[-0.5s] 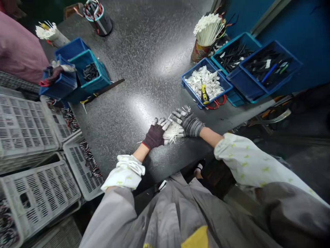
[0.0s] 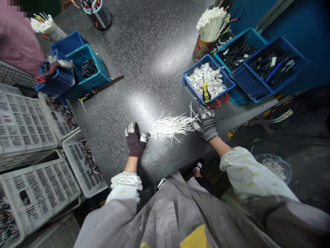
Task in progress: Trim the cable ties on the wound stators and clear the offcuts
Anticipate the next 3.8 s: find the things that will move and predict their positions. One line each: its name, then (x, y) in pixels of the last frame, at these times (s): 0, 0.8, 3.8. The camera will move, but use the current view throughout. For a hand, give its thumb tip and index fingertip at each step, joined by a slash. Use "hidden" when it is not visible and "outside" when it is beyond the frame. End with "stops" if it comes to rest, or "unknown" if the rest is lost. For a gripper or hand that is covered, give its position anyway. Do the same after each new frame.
left hand: (147, 134)/(136, 121) (169, 132)/(171, 115) (206, 150)/(201, 145)
right hand: (190, 124)/(192, 108) (174, 134)/(166, 121) unknown

